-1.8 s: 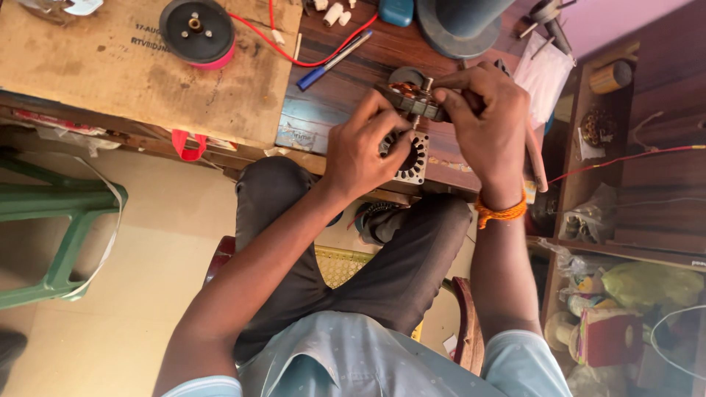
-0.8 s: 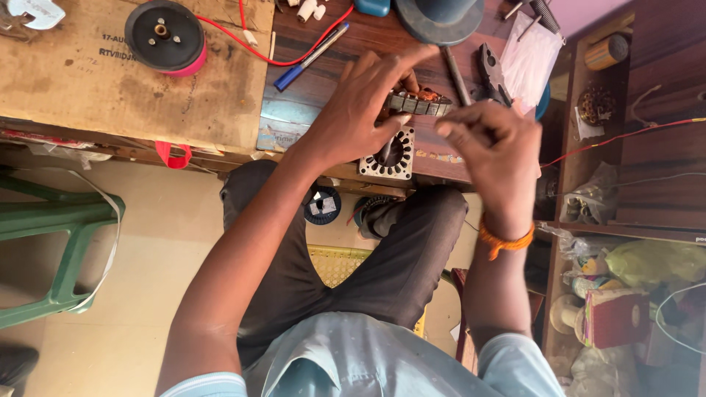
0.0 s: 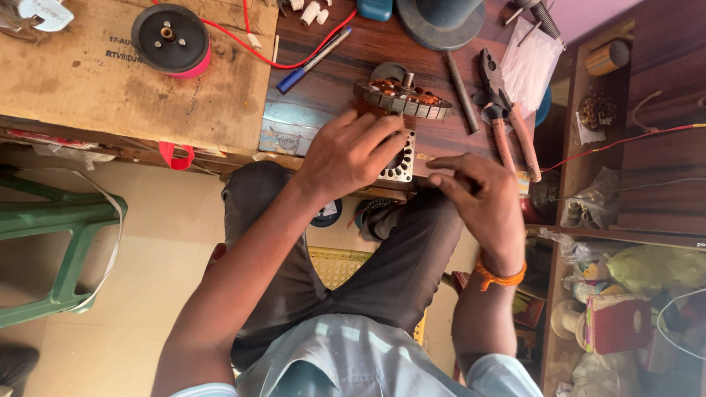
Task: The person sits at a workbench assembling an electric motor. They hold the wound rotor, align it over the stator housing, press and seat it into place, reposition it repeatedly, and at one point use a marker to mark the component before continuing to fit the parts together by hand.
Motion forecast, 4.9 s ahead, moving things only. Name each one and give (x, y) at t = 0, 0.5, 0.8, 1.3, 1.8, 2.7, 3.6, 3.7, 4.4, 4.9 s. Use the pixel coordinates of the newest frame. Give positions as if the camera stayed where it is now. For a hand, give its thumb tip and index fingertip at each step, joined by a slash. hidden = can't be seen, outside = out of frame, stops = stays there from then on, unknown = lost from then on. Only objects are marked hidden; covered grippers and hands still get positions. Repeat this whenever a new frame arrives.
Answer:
left hand: (395, 140)/(400, 135) (395, 127)/(385, 123) (393, 125)/(410, 110) (409, 127)/(421, 50) (406, 123)/(412, 53) (407, 121)/(413, 60) (400, 141)/(399, 134) (403, 134)/(389, 137) (402, 122)/(432, 106) (408, 124)/(429, 67)
right hand: (434, 177)/(435, 163) (425, 70)/(428, 67) (448, 71)/(448, 73) (446, 137)/(451, 132) (441, 130)/(446, 128) (424, 146)/(431, 147) (425, 174)/(427, 163) (427, 153)/(431, 146) (447, 63)/(449, 61) (433, 138)/(439, 132)

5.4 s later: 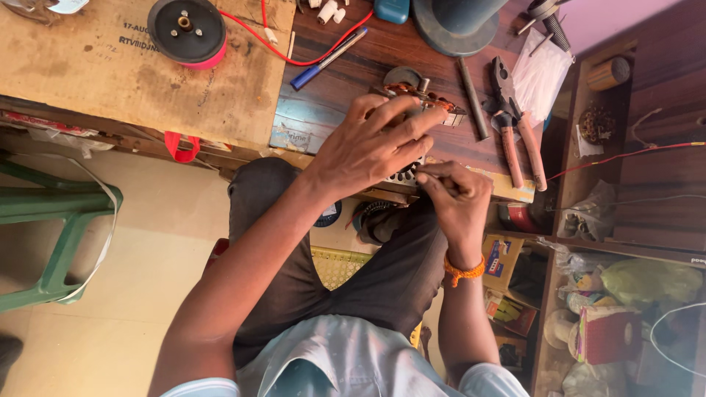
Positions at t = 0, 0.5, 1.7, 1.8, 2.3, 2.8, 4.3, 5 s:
copper-wound motor rotor with shaft: (420, 107) (418, 106) (423, 111) (425, 113) (425, 98) (425, 98) (425, 88) (429, 91)
left hand: (411, 148)/(426, 139) (409, 137)/(397, 137) (418, 129)/(448, 75) (417, 126)/(444, 91) (387, 190)/(409, 161) (388, 176)/(400, 151) (415, 107)/(410, 114) (428, 124)/(459, 22)
right hand: (421, 176)/(423, 169) (443, 135)/(447, 127) (451, 142)/(458, 137) (439, 149)/(447, 146) (419, 150)/(422, 144) (425, 141)/(426, 133) (442, 54)/(447, 49) (487, 113)/(489, 108)

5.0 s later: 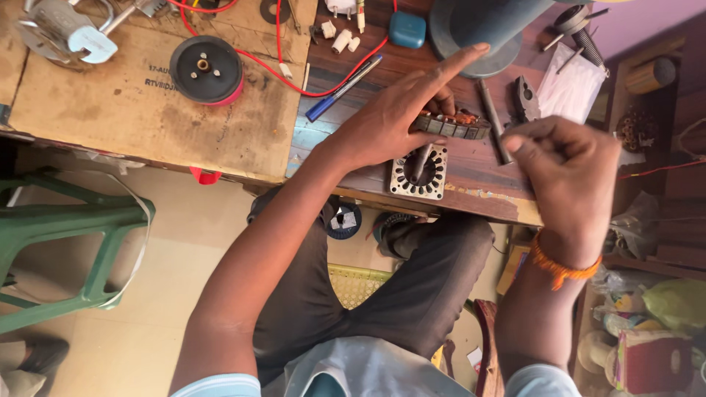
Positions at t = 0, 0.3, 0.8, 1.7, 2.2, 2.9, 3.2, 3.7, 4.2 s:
left hand: (445, 153)/(475, 56) (451, 148)/(476, 97) (443, 144)/(469, 70) (437, 141)/(460, 62) (436, 140)/(465, 68) (429, 148)/(421, 150) (428, 141)/(418, 143) (431, 143)/(418, 145) (433, 131)/(469, 92)
right hand: (509, 143)/(511, 137) (461, 174)/(465, 167) (463, 170)/(469, 167) (464, 169)/(471, 167) (442, 181)/(444, 175) (465, 181)/(467, 174) (453, 101)/(460, 96) (454, 82)/(458, 81) (522, 95)/(524, 94)

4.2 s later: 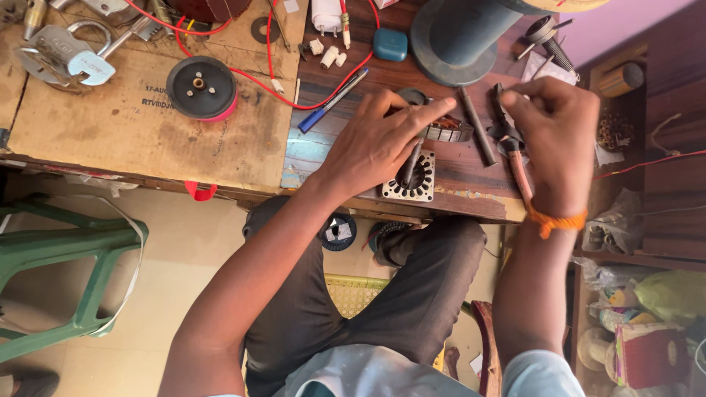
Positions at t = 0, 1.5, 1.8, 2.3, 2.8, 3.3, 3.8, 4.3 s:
left hand: (420, 137)/(450, 98) (424, 149)/(405, 155) (424, 150)/(417, 150) (411, 144)/(443, 104) (425, 158)/(429, 151) (415, 148)/(405, 152) (421, 144)/(432, 140) (421, 143)/(439, 111)
right hand: (500, 100)/(502, 98) (436, 99)/(441, 95) (458, 98)/(461, 96) (484, 158)/(488, 154) (427, 185)/(428, 179) (454, 135)/(460, 125) (463, 95)/(465, 92) (472, 157)/(477, 153)

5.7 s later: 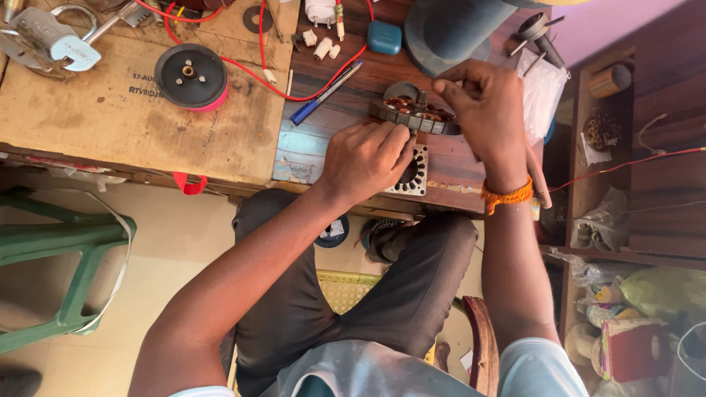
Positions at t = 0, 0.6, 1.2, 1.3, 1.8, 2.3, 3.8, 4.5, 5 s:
left hand: (409, 140)/(397, 143) (401, 139)/(432, 99) (415, 151)/(428, 143) (414, 149)/(414, 147) (410, 141)/(399, 143) (422, 144)/(435, 133) (394, 125)/(429, 106) (414, 147)/(416, 142) (415, 140)/(398, 143)
right hand: (441, 85)/(444, 84) (474, 140)/(476, 134) (424, 188)/(426, 183) (436, 193)/(437, 182) (436, 99)/(438, 93) (459, 90)/(463, 90) (444, 168)/(451, 163) (429, 192)/(431, 179) (435, 109)/(440, 100)

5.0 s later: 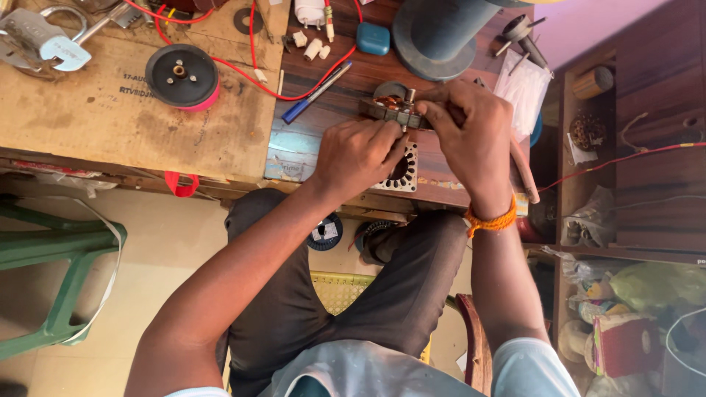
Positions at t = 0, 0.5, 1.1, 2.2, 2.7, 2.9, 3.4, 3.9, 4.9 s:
copper-wound motor rotor with shaft: (402, 112) (407, 114) (414, 120) (403, 114) (407, 116) (409, 119) (413, 119) (408, 115) (409, 114)
left hand: (405, 137)/(388, 140) (408, 136)/(417, 129) (403, 134)/(417, 106) (407, 137)/(391, 140) (410, 136)/(433, 120) (401, 128)/(428, 91) (403, 132)/(417, 105) (411, 143)/(406, 138) (410, 140)/(412, 135)
right hand: (423, 106)/(428, 97) (447, 99)/(449, 97) (439, 163)/(438, 155) (422, 91)/(427, 85) (451, 91)/(451, 92) (476, 107)/(479, 104) (420, 162)/(420, 155) (435, 173)/(436, 165) (442, 80)/(444, 78)

